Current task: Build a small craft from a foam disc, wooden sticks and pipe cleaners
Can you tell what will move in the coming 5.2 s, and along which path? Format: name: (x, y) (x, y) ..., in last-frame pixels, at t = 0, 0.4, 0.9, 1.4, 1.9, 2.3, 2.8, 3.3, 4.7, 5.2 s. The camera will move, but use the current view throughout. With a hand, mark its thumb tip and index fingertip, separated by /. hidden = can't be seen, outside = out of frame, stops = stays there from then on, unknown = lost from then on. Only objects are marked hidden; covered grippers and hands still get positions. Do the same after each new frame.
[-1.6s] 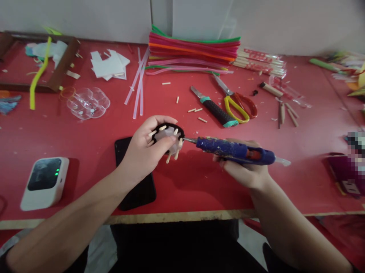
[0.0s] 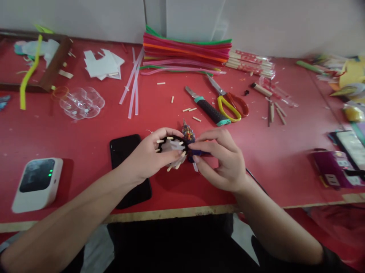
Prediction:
white foam disc with wooden sticks and black pipe cleaner: (172, 149) (171, 151) (172, 154) (175, 160) (175, 161) (176, 161) (176, 158) (173, 157) (173, 149) (179, 151)
left hand: (186, 152)/(182, 137) (186, 152)/(181, 139) (187, 156)/(183, 142) (194, 175)/(189, 152) (197, 173)/(189, 153) (196, 175)/(190, 155) (197, 171)/(187, 148) (194, 170)/(186, 147) (192, 144)/(181, 138) (172, 117)/(186, 135)
right hand: (198, 155)/(190, 150) (196, 156)/(188, 155) (192, 160)/(188, 159) (192, 165)/(192, 165) (192, 167)/(191, 166) (191, 167)/(185, 165) (188, 164)/(187, 162) (193, 165)/(187, 160) (193, 154)/(194, 146) (194, 152)/(193, 149)

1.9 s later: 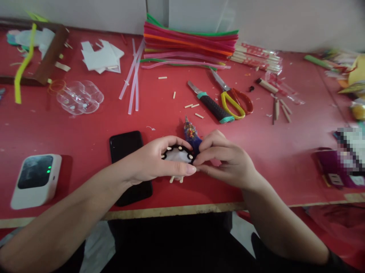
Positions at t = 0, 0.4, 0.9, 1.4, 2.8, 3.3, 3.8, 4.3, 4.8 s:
white foam disc with wooden sticks and black pipe cleaner: (177, 159) (178, 159) (178, 156) (175, 155) (175, 147) (181, 149) (182, 147) (182, 140) (182, 142)
left hand: (200, 172)/(191, 151) (199, 174)/(192, 153) (200, 170)/(190, 146) (197, 168)/(188, 144) (195, 142)/(183, 135) (175, 113)/(189, 132) (182, 121)/(187, 127) (192, 152)/(185, 123) (195, 152)/(189, 128)
right hand: (194, 165)/(193, 164) (194, 165)/(188, 164) (191, 162)/(190, 160) (195, 163)/(190, 158) (195, 152)/(197, 144) (196, 150)/(196, 146) (199, 148)/(196, 147) (205, 145)/(203, 140) (199, 151)/(197, 149)

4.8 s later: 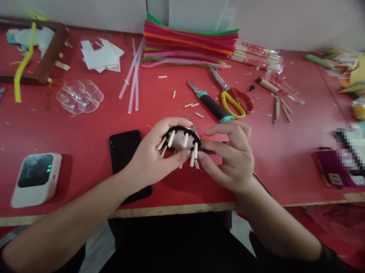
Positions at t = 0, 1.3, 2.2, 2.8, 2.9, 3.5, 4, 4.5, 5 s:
white foam disc with wooden sticks and black pipe cleaner: (182, 142) (182, 130) (177, 123) (180, 126) (181, 127) (182, 124) (183, 122) (169, 109) (173, 112)
blue hot glue gun: (204, 146) (204, 146) (204, 146) (204, 146) (204, 146) (204, 146) (204, 146) (217, 141) (229, 147)
left hand: (194, 151)/(189, 127) (172, 145)/(177, 116) (175, 130)/(170, 109) (180, 136)/(173, 119) (181, 137)/(175, 122) (185, 137)/(182, 128) (185, 135)/(180, 126) (173, 123)/(164, 120) (176, 125)/(166, 119)
right hand: (199, 150)/(197, 148) (211, 136)/(205, 132) (205, 154)/(195, 148) (192, 141)/(182, 138) (192, 140)/(183, 139) (193, 140)/(190, 142) (189, 142)/(195, 150) (232, 149)/(221, 135) (220, 157)/(219, 157)

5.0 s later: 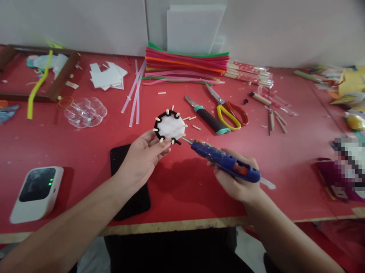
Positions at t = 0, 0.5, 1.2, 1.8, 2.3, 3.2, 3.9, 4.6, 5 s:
blue hot glue gun: (224, 160) (216, 164) (215, 165) (215, 165) (217, 164) (219, 162) (219, 168) stops

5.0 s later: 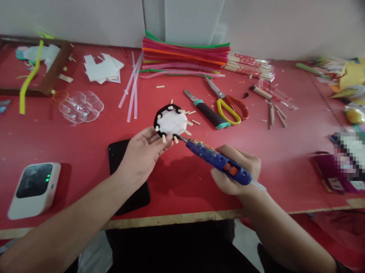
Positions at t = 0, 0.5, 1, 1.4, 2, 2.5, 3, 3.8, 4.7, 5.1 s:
white foam disc with wooden sticks and black pipe cleaner: (171, 121) (169, 122) (187, 140) (189, 143) (190, 143) (189, 144) (189, 145) (186, 142) (192, 148) (190, 145)
blue hot glue gun: (218, 160) (202, 144) (197, 158) stops
left hand: (174, 135)/(167, 129) (173, 134)/(165, 134) (187, 152)/(183, 147) (189, 154)/(186, 150) (192, 157)/(189, 147) (193, 157)/(189, 146) (190, 157)/(189, 147) (187, 153)/(183, 146) (194, 160)/(189, 151) (193, 157)/(191, 145)
right hand: (216, 166)/(218, 165) (212, 156)/(206, 142) (197, 157)/(196, 159) (201, 162)/(196, 168) (203, 157)/(205, 160) (202, 153)/(207, 157) (201, 155)/(201, 155) (216, 155)/(217, 169) (207, 159)/(200, 165) (205, 157)/(203, 162)

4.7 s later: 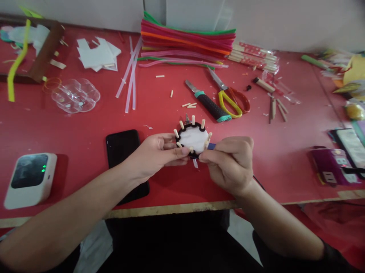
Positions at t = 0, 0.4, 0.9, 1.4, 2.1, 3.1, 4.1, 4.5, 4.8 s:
white foam disc with wooden sticks and black pipe cleaner: (192, 140) (191, 137) (193, 136) (194, 139) (196, 135) (204, 136) (199, 135) stops
left hand: (195, 151)/(189, 143) (193, 149)/(191, 137) (195, 150)/(193, 135) (196, 154)/(194, 140) (193, 155)/(197, 139) (198, 153)/(192, 130) (199, 151)/(193, 136) (197, 151)/(196, 134) (197, 152)/(197, 132)
right hand: (208, 150)/(201, 157) (206, 149)/(204, 154) (203, 148)/(206, 152) (203, 153)/(211, 147) (203, 154)/(204, 147) (200, 158)/(217, 164) (206, 152)/(214, 142) (201, 151)/(201, 155) (198, 151)/(201, 157)

